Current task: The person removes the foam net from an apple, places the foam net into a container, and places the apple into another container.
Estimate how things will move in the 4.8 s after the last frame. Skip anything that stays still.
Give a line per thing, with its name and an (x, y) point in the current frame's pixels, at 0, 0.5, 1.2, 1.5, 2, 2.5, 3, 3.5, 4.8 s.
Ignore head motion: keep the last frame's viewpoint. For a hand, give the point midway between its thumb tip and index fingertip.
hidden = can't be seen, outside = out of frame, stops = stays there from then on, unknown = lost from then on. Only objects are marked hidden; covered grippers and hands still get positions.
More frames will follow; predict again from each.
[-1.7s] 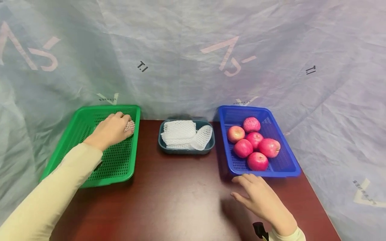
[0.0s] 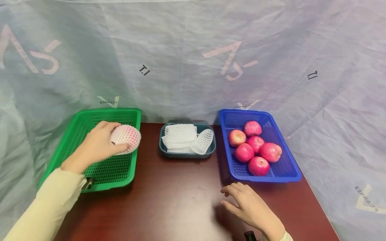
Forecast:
red apple: (127, 139) (146, 169) (182, 184) (184, 184) (194, 179) (212, 174) (221, 180) (223, 184) (226, 187)
white foam net: (125, 139) (139, 170) (175, 185) (179, 184) (188, 180) (183, 175) (173, 141) (183, 132) (182, 132)
left hand: (125, 136) (142, 169) (176, 184) (181, 183) (179, 183) (162, 178) (155, 144) (182, 125) (172, 154)
right hand: (222, 199) (218, 197) (199, 183) (192, 186) (197, 182) (214, 178) (225, 182) (227, 186) (230, 189)

